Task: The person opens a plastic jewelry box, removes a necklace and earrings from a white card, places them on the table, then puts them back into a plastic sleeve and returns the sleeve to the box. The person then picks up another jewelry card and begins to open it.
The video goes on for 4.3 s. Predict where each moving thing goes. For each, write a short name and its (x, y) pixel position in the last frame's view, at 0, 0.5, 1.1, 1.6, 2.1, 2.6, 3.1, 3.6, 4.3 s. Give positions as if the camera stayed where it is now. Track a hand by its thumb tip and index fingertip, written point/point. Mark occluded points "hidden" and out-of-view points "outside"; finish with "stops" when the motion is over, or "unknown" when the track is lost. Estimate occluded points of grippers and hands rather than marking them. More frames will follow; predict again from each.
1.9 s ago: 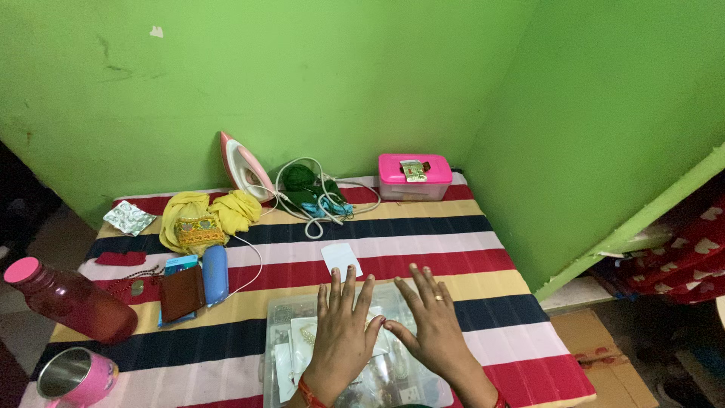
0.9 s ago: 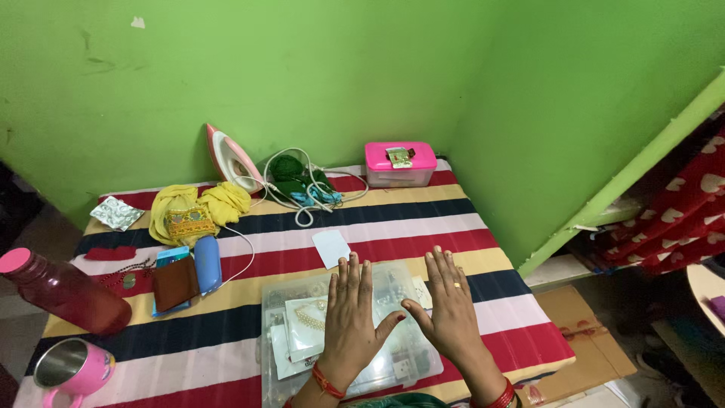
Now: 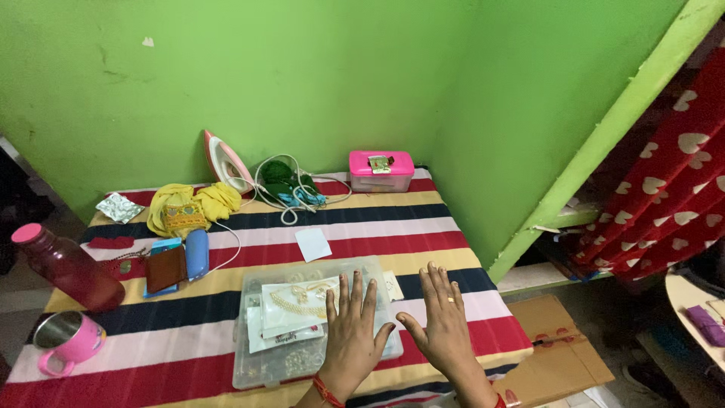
left hand: (394, 326)/(371, 281) (414, 360)/(389, 312) (407, 347)/(382, 303) (348, 360)/(350, 305) (316, 357)/(319, 314) (307, 298)/(299, 278) (289, 328)/(283, 289) (289, 327)/(282, 294) (266, 336)/(237, 332)
right hand: (396, 315)/(426, 270) (422, 350)/(445, 303) (415, 337)/(434, 296) (383, 302)/(402, 264) (353, 289)/(369, 254) (352, 294)/(366, 262) (345, 303)/(356, 273) (351, 317)/(362, 288) (384, 343)/(397, 326)

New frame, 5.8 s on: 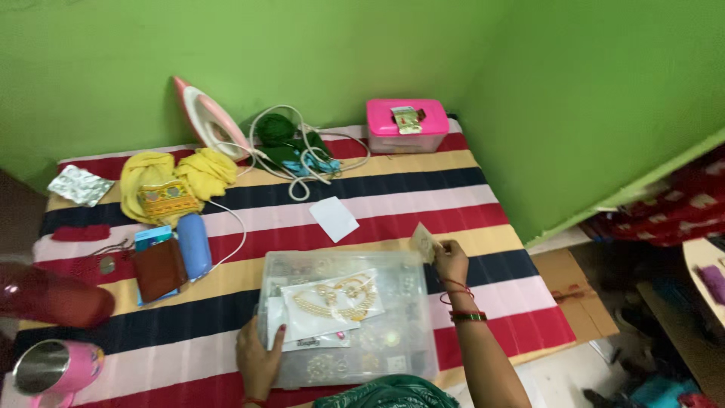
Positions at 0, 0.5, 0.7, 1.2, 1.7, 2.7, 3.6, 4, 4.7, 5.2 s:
clear plastic jewelry box: (346, 317) (348, 315) (346, 311) (343, 310) (349, 315) (353, 311) (360, 314) (313, 339) (247, 347) (247, 347)
gold necklace and earring set on card: (333, 300) (333, 300) (333, 300) (333, 300) (333, 300) (333, 300) (333, 300) (333, 300) (244, 333) (364, 288)
white-backed plastic sleeve: (331, 305) (331, 305) (331, 305) (331, 305) (331, 305) (331, 305) (331, 305) (331, 305) (243, 336) (362, 287)
small beige earring card: (425, 241) (335, 218) (332, 218) (323, 221) (248, 222) (238, 237) stops
small plain white card: (334, 219) (334, 219) (334, 219) (324, 220) (248, 216) (236, 230) stops
left hand: (282, 328)/(255, 318) (290, 335)/(260, 324) (292, 335)/(263, 324) (291, 337)/(261, 326) (292, 335)/(263, 322) (301, 299)/(281, 283) (283, 305)/(260, 305) (225, 362)/(220, 375) (210, 348)/(197, 344) (318, 271)/(319, 260)
right hand: (436, 242)/(440, 244) (346, 220)/(359, 213) (341, 226)/(363, 211) (327, 229)/(341, 222) (275, 214)/(283, 209) (419, 331)/(431, 316) (425, 313)/(434, 297) (384, 318)/(391, 296) (351, 322)/(352, 307) (436, 290)/(376, 298)

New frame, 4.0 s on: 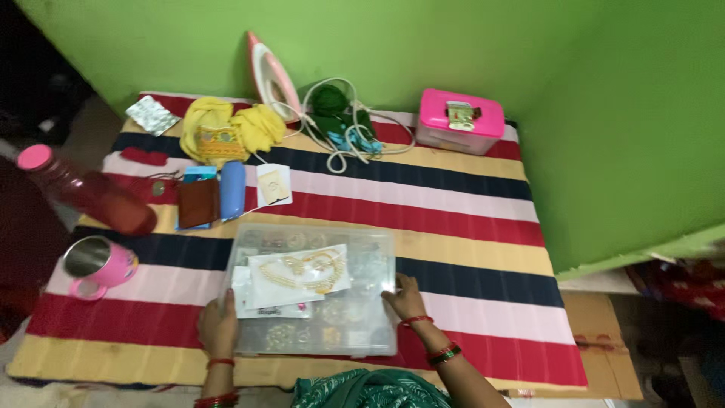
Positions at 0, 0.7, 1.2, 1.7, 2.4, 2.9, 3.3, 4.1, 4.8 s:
clear plastic jewelry box: (312, 290) (255, 269) stops
gold necklace and earring set on card: (300, 273) (253, 267) (369, 257) (394, 298) (447, 311) (448, 308) (434, 286) (415, 251) (416, 269)
white-backed plastic sleeve: (299, 277) (252, 269) (367, 255) (393, 296) (446, 307) (449, 308) (435, 286) (414, 248) (416, 269)
left hand: (231, 290)/(226, 302) (222, 272)/(212, 266) (329, 229)/(333, 219) (386, 247)/(392, 242) (456, 271)/(457, 264) (459, 264)/(461, 260) (444, 233)/(451, 241) (420, 185)/(438, 216) (440, 207)/(444, 224)
right hand: (383, 293)/(395, 276) (350, 287)/(355, 274) (435, 272)/(376, 264) (427, 300)/(409, 288) (474, 292)/(454, 279) (510, 271)/(482, 252) (513, 245)/(476, 232) (427, 264)/(448, 227) (440, 242)/(448, 220)

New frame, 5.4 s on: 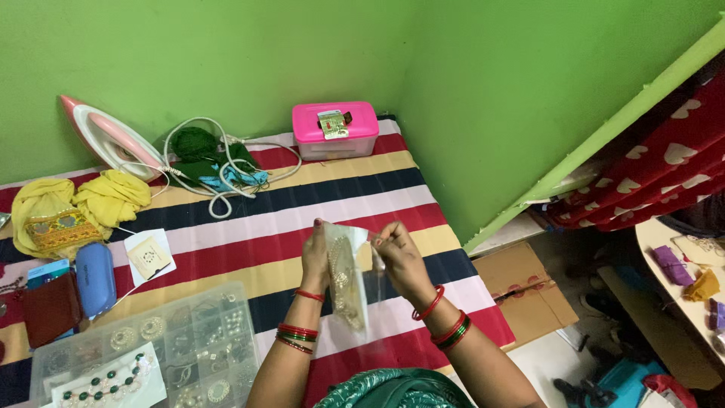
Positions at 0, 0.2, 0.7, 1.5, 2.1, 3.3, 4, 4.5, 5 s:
gold necklace and earring set on card: (346, 280) (344, 275) (353, 275) (354, 281) (357, 284) (354, 293) (356, 294) stops
white-backed plastic sleeve: (347, 278) (345, 275) (349, 271) (348, 279) (348, 281) (351, 293) stops
left hand: (317, 223)/(337, 237) (308, 223)/(329, 231) (324, 249)/(331, 240) (324, 259)/(329, 249) (323, 261)/(329, 251) (322, 280)/(330, 280) stops
right hand: (379, 241)/(382, 237) (368, 259)/(364, 254) (380, 265)/(384, 264) (373, 279)/(373, 266) (372, 281)/(376, 272) (386, 286)/(381, 278) (374, 289)/(373, 283) (373, 284)/(368, 284) (372, 289)/(369, 289)

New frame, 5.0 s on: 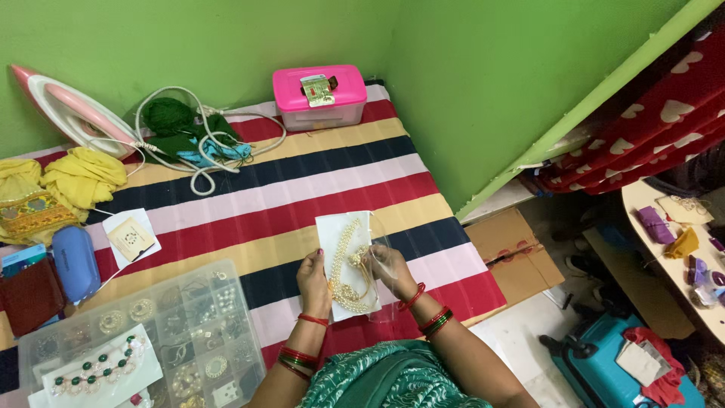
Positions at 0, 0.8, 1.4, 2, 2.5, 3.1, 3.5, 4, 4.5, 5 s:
gold necklace and earring set on card: (355, 265) (372, 258) (366, 245) (348, 236) (357, 241) (362, 244) (353, 242) (351, 243) stops
white-backed plastic sleeve: (346, 264) (304, 261) (291, 263) stops
left hand: (318, 252)/(325, 253) (278, 250)/(280, 251) (350, 260)/(350, 261) (346, 254)/(349, 245) (344, 256)/(350, 249) (349, 262)/(355, 261) (344, 260)/(345, 258) (343, 258)/(348, 250) (345, 258)/(348, 249) (349, 262)/(352, 258)
right hand: (365, 258)/(363, 258) (386, 253)/(383, 252) (378, 235)/(375, 235) (374, 235)/(376, 218) (401, 209)/(397, 205) (389, 217)/(395, 210) (395, 248)/(387, 244) (395, 248)/(392, 239) (379, 240)/(389, 233) (381, 235)/(387, 231)

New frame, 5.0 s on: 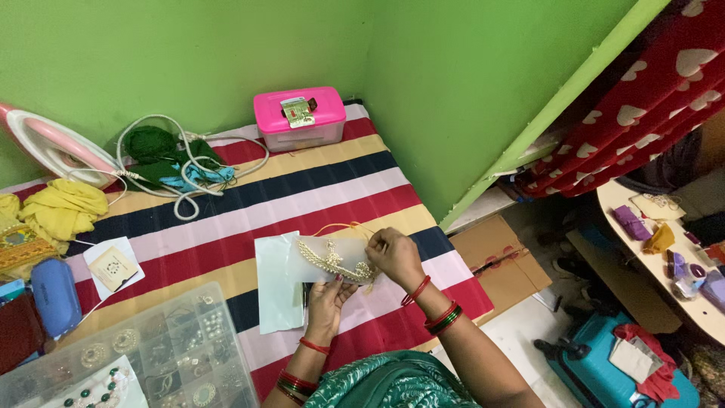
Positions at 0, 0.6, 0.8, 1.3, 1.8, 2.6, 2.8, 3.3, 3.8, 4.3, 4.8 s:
left hand: (339, 277)/(342, 273) (344, 281)/(349, 277) (343, 281)/(347, 277) (339, 276)/(343, 272) (333, 276)/(333, 267) (322, 276)/(324, 267) (327, 277)/(332, 269) (331, 278)/(336, 269) stops
right hand: (367, 249)/(373, 244) (373, 225)/(377, 220) (368, 238)/(368, 235) (375, 240)/(376, 235) (383, 250)/(381, 241) (380, 258)/(377, 250) (367, 255)/(368, 242) (364, 251)/(364, 244) (365, 250)/(364, 244) (363, 248)/(370, 235) (395, 235)/(399, 223)

